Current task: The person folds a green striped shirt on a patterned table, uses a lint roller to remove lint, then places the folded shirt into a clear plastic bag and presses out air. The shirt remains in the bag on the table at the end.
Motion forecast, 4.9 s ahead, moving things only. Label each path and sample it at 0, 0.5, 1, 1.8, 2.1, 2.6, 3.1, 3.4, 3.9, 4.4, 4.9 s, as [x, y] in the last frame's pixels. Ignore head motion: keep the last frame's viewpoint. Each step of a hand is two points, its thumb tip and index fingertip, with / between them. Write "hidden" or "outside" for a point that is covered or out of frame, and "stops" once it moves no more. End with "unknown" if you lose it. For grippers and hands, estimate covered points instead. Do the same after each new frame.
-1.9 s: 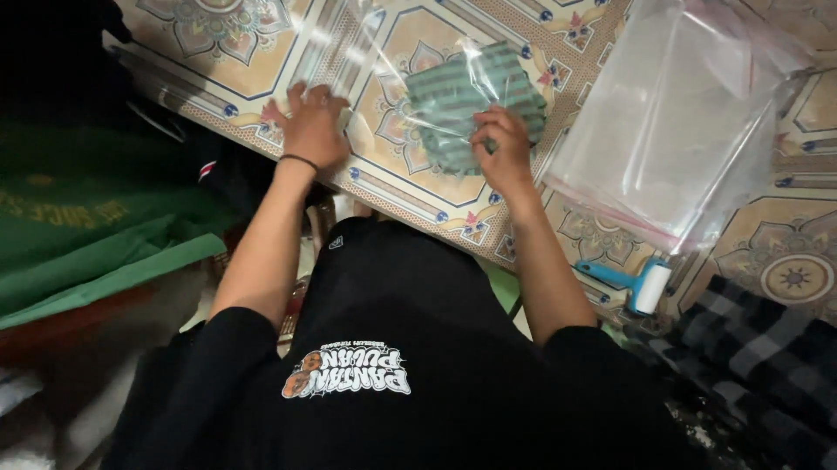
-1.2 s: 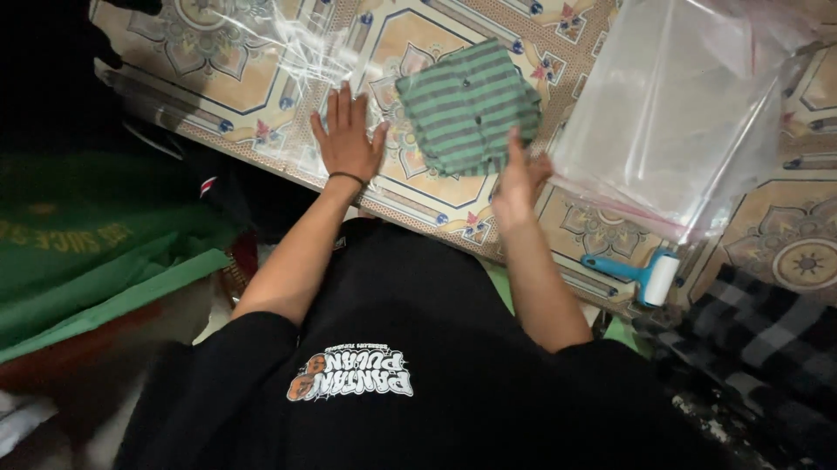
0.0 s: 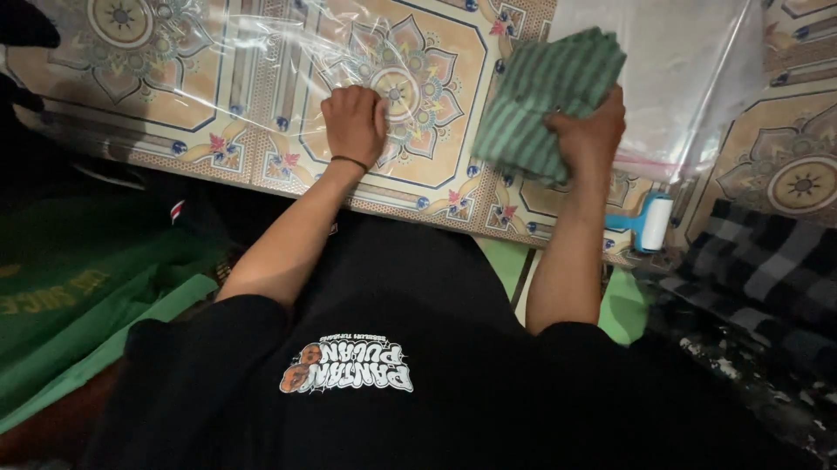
green striped shirt: [547, 107] [496, 135] [500, 144] [489, 158] [488, 145] [522, 140] [504, 150] [501, 152] [470, 107] [482, 106] [487, 113]
clear plastic bag: [298, 72] [317, 73] [331, 60] [331, 60] [331, 60] [331, 60] [325, 64] [328, 63] [338, 64] [339, 71] [337, 71]
left hand: [382, 102]/[374, 107] [425, 136]/[426, 119] [477, 139]/[437, 118] [451, 130]/[477, 115] [466, 127]/[453, 95] [509, 133]/[516, 109] [393, 99]/[389, 101] [393, 110]/[389, 101] [404, 111]/[401, 107] [391, 107]/[391, 104] [394, 106]/[393, 106]
right hand: [544, 118]/[596, 85] [506, 150]/[551, 118] [502, 170]/[538, 167] [563, 167]/[528, 133] [505, 146]/[526, 127] [480, 158]/[541, 96] [484, 183]/[528, 123] [485, 182]/[530, 123] [469, 152]/[500, 103] [473, 147]/[516, 100] [477, 150]/[513, 109]

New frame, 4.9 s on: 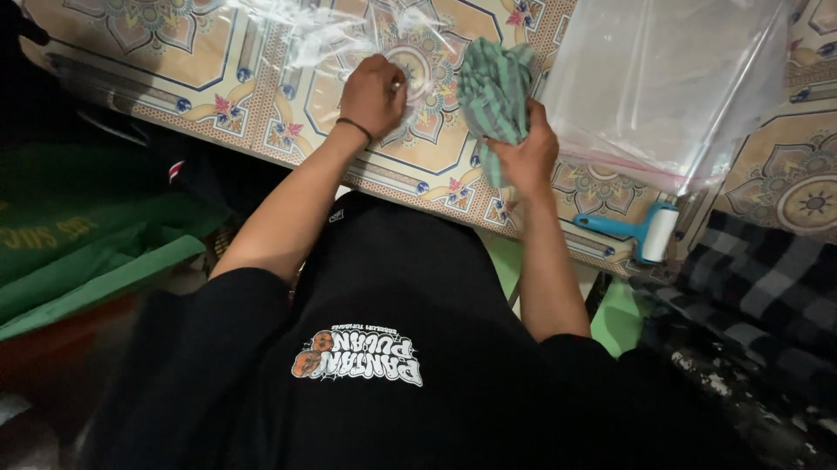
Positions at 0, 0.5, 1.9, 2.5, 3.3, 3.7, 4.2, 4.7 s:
green striped shirt: [494, 99] [466, 104] [448, 49] [439, 50] [413, 54] [404, 32] [391, 29] [387, 32]
clear plastic bag: [347, 42] [343, 38] [434, 31] [431, 40] [410, 45] [404, 38] [399, 38] [390, 38]
left hand: [401, 85]/[401, 85] [409, 76]/[410, 79] [475, 96]/[484, 82] [437, 52]/[370, 25] [416, 104]/[338, 83] [460, 126]/[447, 74] [431, 101]/[432, 92] [431, 110]/[429, 104]
right hand: [480, 137]/[520, 98] [480, 146]/[488, 108] [466, 106]/[492, 77] [448, 106]/[484, 82] [466, 111]/[508, 74] [457, 98]/[459, 78] [444, 119]/[440, 85] [440, 82]/[445, 83]

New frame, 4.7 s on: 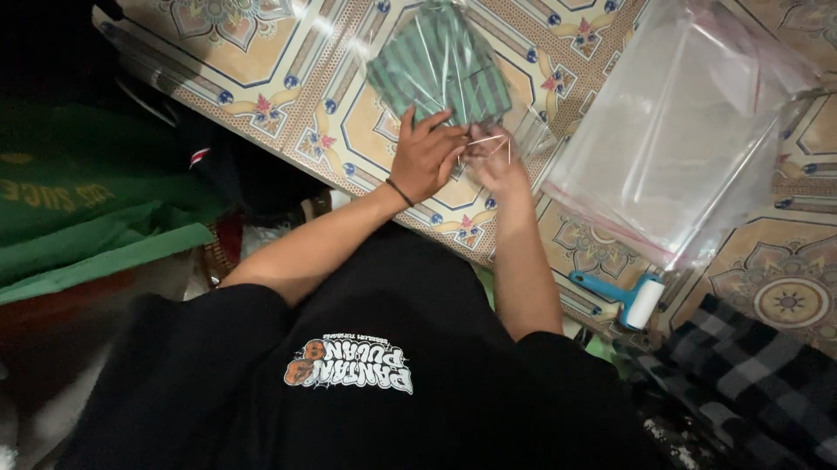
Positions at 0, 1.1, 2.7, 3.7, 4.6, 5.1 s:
green striped shirt: [438, 72] [453, 128] [562, 116] [454, 177] [445, 182] [478, 132]
clear plastic bag: [442, 78] [464, 114] [559, 101] [463, 159] [454, 163] [484, 122]
left hand: [466, 150]/[464, 144] [483, 138]/[498, 102] [500, 10]/[498, 33] [474, 152]/[476, 120] [445, 88]/[444, 62] [451, 44]/[447, 31]
right hand: [474, 125]/[478, 127] [496, 133]/[510, 108] [711, 134]/[678, 123] [484, 157]/[508, 130] [521, 135]/[543, 133] [592, 104]/[597, 106]

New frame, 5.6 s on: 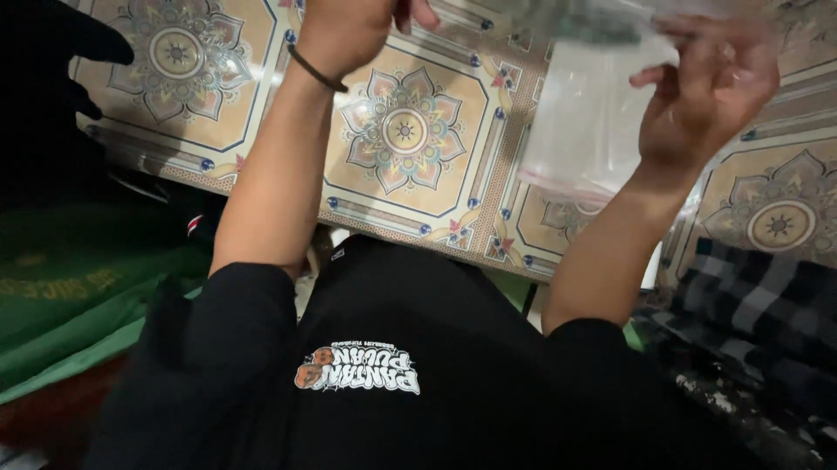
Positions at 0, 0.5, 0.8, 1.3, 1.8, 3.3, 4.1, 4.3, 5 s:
green striped shirt: [582, 21] [510, 45] [500, 75] [449, 164] [450, 157] [453, 155] [451, 155] [440, 91] [428, 81]
clear plastic bag: [575, 21] [510, 45] [500, 73] [451, 154] [453, 141] [453, 153] [451, 153] [442, 90] [431, 79]
left hand: outside/[432, 28] outside [423, 14]/[429, 13] [406, 85]/[402, 77] [401, 70]/[403, 64] [464, 183]/[454, 149] [456, 158]/[434, 115] [442, 99]/[423, 56] [432, 97]/[420, 48]
right hand: [701, 31]/[723, 28] [623, 51]/[627, 50] [620, 71]/[622, 74] [525, 104]/[524, 104] [516, 94]/[520, 91] [467, 140]/[478, 111] [460, 147]/[486, 117] [448, 87]/[474, 61] [439, 87]/[464, 59]

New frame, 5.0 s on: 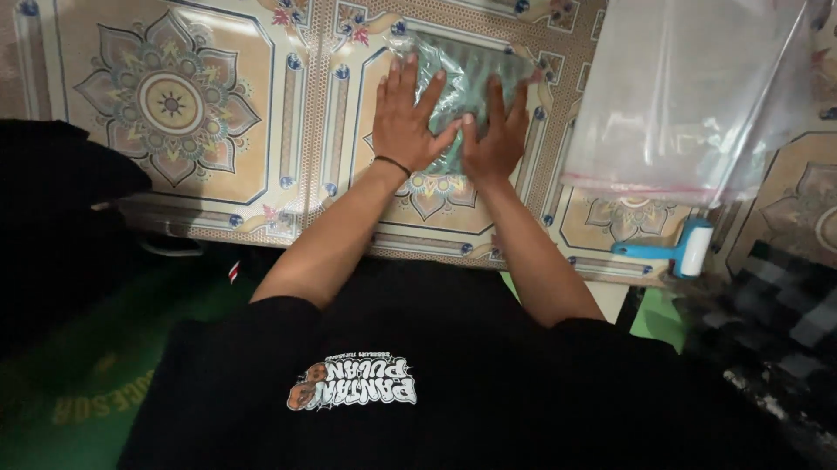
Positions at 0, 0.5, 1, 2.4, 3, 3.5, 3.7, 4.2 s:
green striped shirt: [455, 104] [456, 98] [452, 97] [522, 2] [457, 97] stops
clear plastic bag: [458, 102] [457, 95] [455, 95] [522, 2] [461, 95] stops
left hand: [459, 119]/[443, 68] [458, 129]/[441, 67] [440, 130]/[451, 63] outside [447, 170]/[445, 137] [461, 103]/[449, 56] [459, 97]/[450, 53] [457, 90]/[447, 49]
right hand: [468, 111]/[496, 77] [466, 118]/[494, 74] [459, 147]/[464, 80] outside [461, 175]/[480, 148] [464, 95]/[486, 55] [467, 90]/[481, 54] [463, 79]/[477, 51]

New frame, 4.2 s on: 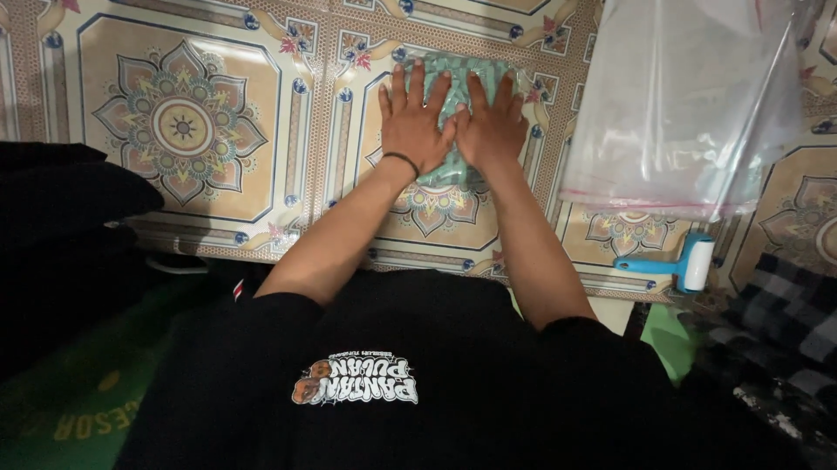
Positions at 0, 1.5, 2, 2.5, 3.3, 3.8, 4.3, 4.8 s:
left hand: [456, 112]/[446, 74] [456, 132]/[459, 81] [463, 146]/[465, 108] [459, 141]/[469, 107] [434, 135]/[427, 99] [486, 127]/[475, 91] [496, 130]/[475, 86] [498, 131]/[476, 91]
right hand: [462, 102]/[475, 76] [476, 117]/[501, 81] [468, 135]/[484, 100] [466, 136]/[476, 98] [479, 132]/[495, 96] [478, 117]/[484, 81] [476, 109]/[484, 78] [476, 109]/[483, 80]

